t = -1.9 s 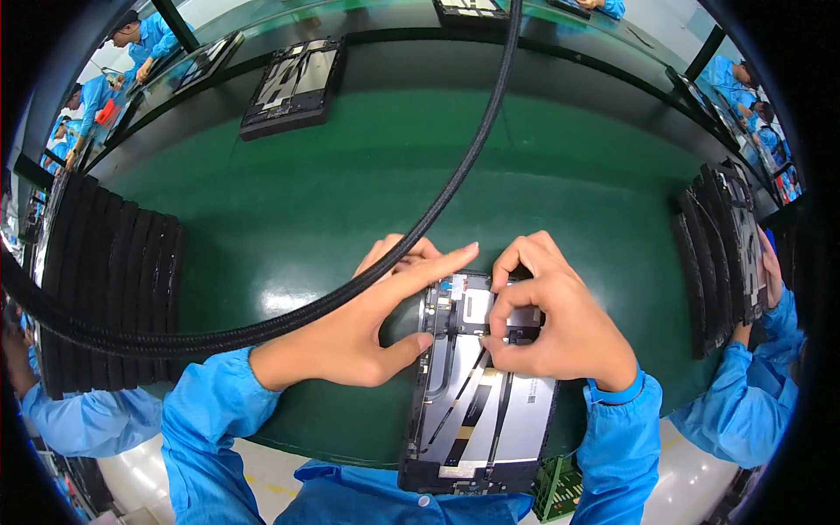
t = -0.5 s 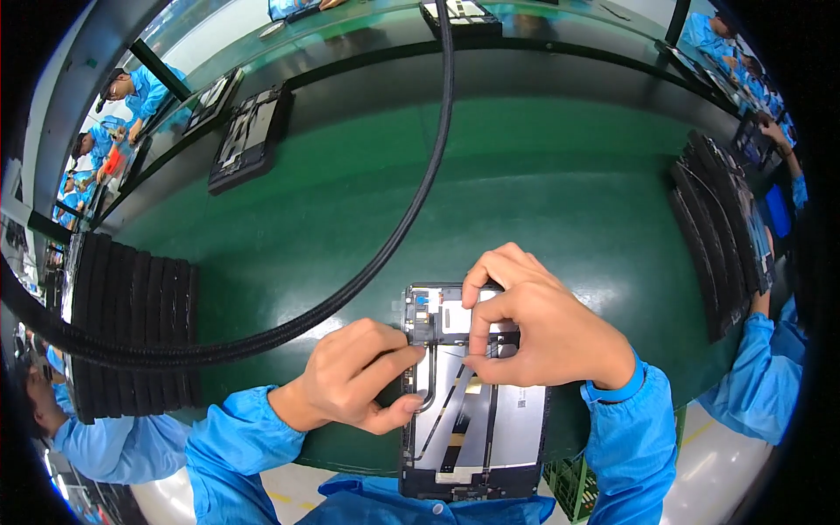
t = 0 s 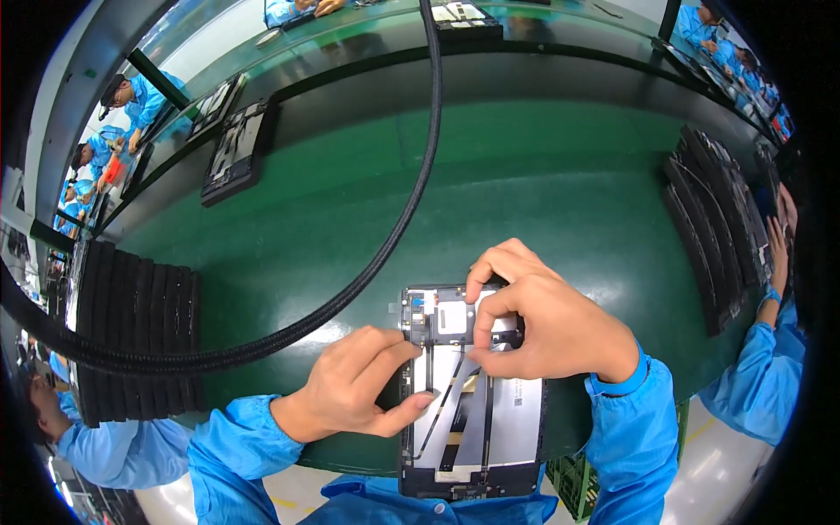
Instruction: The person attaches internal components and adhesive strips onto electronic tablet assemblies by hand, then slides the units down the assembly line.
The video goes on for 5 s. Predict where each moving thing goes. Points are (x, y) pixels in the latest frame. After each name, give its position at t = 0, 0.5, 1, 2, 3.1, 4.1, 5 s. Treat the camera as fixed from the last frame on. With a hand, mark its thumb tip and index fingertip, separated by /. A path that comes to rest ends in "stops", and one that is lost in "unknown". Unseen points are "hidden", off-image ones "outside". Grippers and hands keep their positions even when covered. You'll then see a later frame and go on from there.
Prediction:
left hand: (425, 393)/(414, 351) (424, 394)/(409, 355) (453, 416)/(478, 393) (495, 402)/(505, 382) (497, 407)/(499, 386) (387, 351)/(395, 342) (402, 464)/(411, 443)
right hand: (486, 361)/(492, 350) (505, 361)/(509, 351) (533, 341)/(537, 329) (544, 344)/(545, 335) (512, 334)/(489, 283) (504, 357)/(485, 331) (456, 425)/(452, 423)

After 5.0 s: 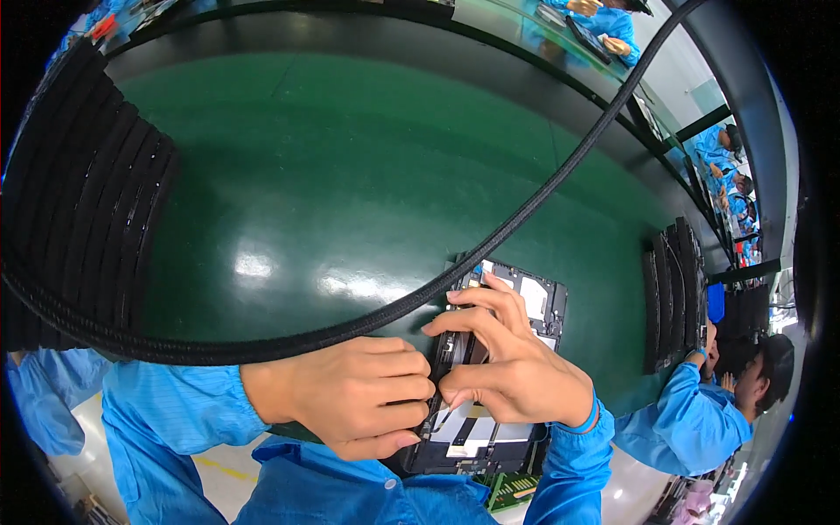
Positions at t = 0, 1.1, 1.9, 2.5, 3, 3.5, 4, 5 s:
open tablet assembly on black foam tray: (491, 370) (493, 372) (491, 375) (493, 376) (514, 374) (503, 371) (507, 376) (502, 382)
left hand: (406, 434)/(416, 411) (408, 421)/(417, 393) (407, 402)/(412, 374) (402, 405)/(414, 379) (430, 401)/(433, 377) (428, 389)/(430, 355) (421, 372)/(437, 316) (431, 332)/(444, 308)
right hand: (458, 397)/(459, 394) (464, 366)/(463, 360) (457, 359)/(453, 353) (456, 363)/(452, 354) (471, 359)/(471, 351) (470, 344)/(468, 337) (475, 308)/(479, 296) (467, 301)/(473, 289)

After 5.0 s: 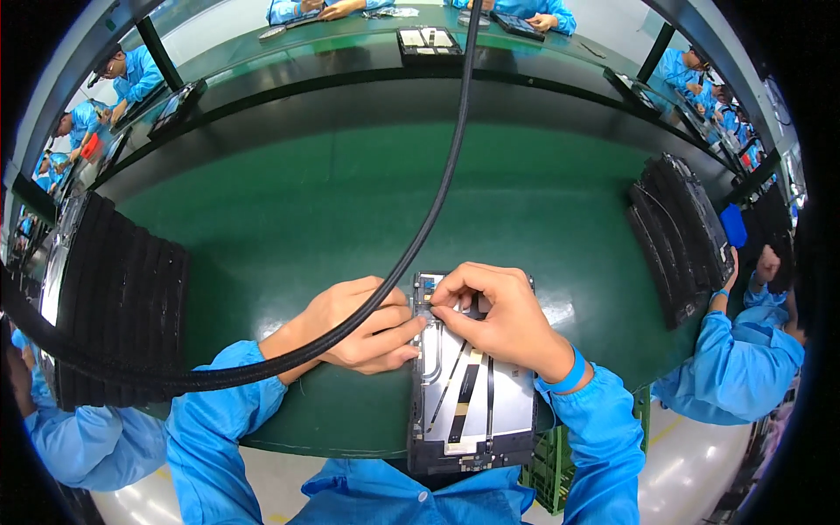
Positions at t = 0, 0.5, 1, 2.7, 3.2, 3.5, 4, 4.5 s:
open tablet assembly on black foam tray: (474, 375) (478, 382) (480, 319) (261, 139) stops
open tablet assembly on black foam tray: (696, 220) (696, 220) (697, 225) (472, 356) (407, 374) (410, 376) (400, 370) (408, 366)
left hand: (412, 346)/(419, 322) (410, 341)/(420, 323) (438, 409)/(487, 398) (389, 305)/(359, 245) (379, 283)/(369, 233) (376, 282)/(385, 233) (358, 345)/(400, 263) (360, 345)/(407, 259)
right hand: (436, 312)/(438, 300) (443, 307)/(439, 287) (687, 237)/(707, 210) (514, 300)/(533, 263) (434, 423)/(465, 330) (448, 313)/(433, 276) (418, 299)/(423, 287) (438, 297)/(449, 292)

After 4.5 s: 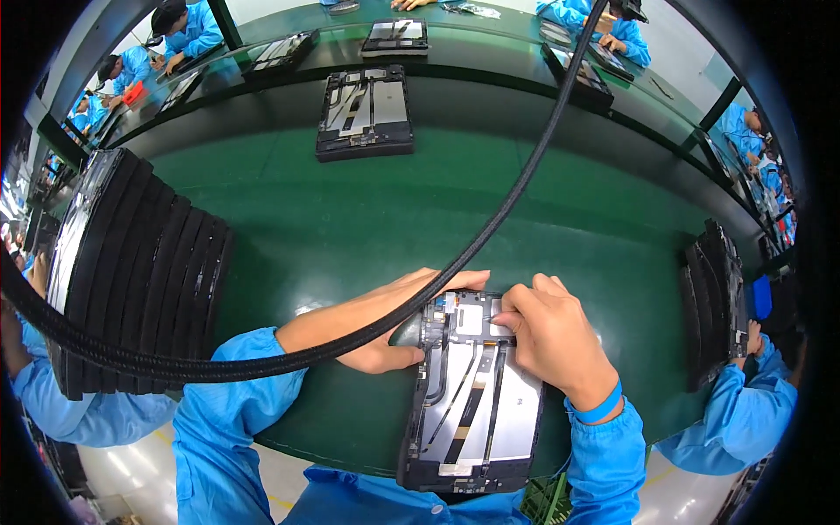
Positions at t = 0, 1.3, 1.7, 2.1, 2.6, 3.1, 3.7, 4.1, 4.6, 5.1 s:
open tablet assembly on black foam tray: (474, 391) (488, 388) (499, 388) (523, 383) (559, 382) (582, 371) (580, 357) (595, 354) (608, 354) (615, 357)
left hand: (410, 356)/(481, 275) (428, 350)/(498, 270) (434, 348)/(505, 258) (456, 347)/(515, 248) (483, 345)/(542, 253) (500, 341)/(535, 264) (505, 354)/(522, 332) (511, 350)/(525, 332) (523, 358)/(528, 334) (524, 372)/(524, 332)
right hand: (500, 319)/(514, 316) (484, 336)/(503, 323) (493, 325)/(502, 318) (518, 333)/(532, 321) (536, 319)/(547, 317) (548, 323)/(559, 320) (562, 333)/(569, 330) (568, 346)/(572, 342) (568, 346)/(574, 344) (571, 341)/(582, 335)

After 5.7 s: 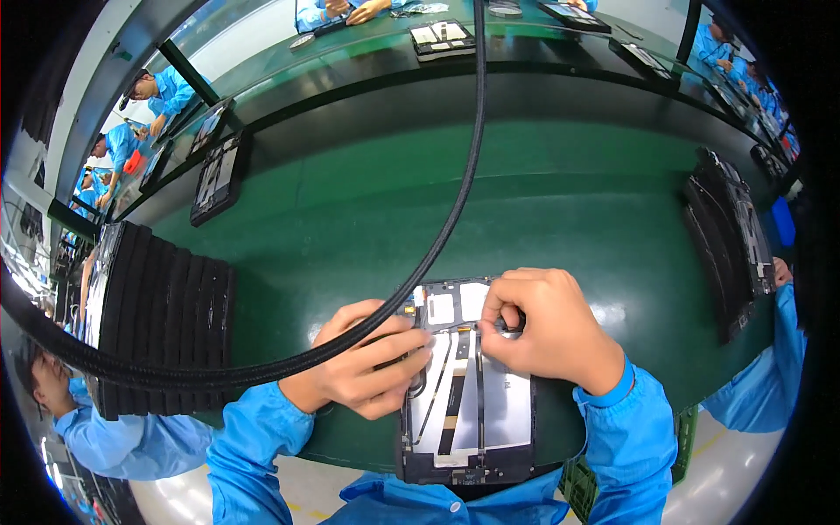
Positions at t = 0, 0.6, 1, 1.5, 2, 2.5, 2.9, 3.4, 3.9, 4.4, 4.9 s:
open tablet assembly on black foam tray: (466, 381) (449, 382) (448, 379) (448, 379) (455, 381) (452, 382) (456, 383) stops
left hand: (399, 374)/(420, 350) (440, 418)/(478, 389) (469, 387)/(478, 363) (471, 381)/(483, 363) (481, 386)/(479, 370) (471, 387)/(479, 367) (478, 385)/(472, 370) (481, 383)/(464, 376) (488, 390)/(465, 375) (494, 407)/(469, 373) (392, 380)/(397, 366)
right hand: (490, 324)/(499, 320) (513, 328)/(517, 320) (514, 337)/(519, 327) (515, 339)/(518, 330) (494, 319)/(501, 312) (482, 318)/(481, 307) (489, 319)/(482, 284) (506, 342)/(486, 289) (507, 342)/(492, 288) (500, 329)/(492, 290) (503, 308)/(498, 273)

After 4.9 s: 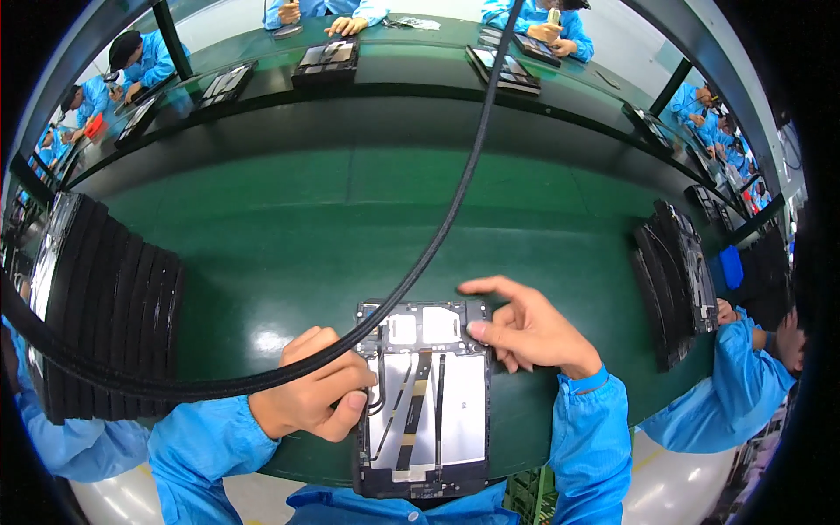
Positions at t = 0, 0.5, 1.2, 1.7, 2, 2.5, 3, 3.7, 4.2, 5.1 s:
left hand: (366, 395)/(365, 381) (359, 470)/(366, 441) (360, 473)/(366, 446) (363, 483)/(358, 453) (366, 480)/(358, 446) (367, 454)/(363, 418) (373, 448)/(367, 414) (374, 399)/(367, 370) (372, 394)/(371, 364) (364, 389)/(376, 356)
right hand: (470, 328)/(463, 293) (396, 413)/(386, 393) (408, 429)/(402, 422) (411, 411)/(397, 398) (403, 411)/(391, 397) (416, 392)/(394, 384) (409, 379)/(395, 364) (407, 356)/(397, 350) (396, 349)/(392, 332) (397, 339)/(396, 330)

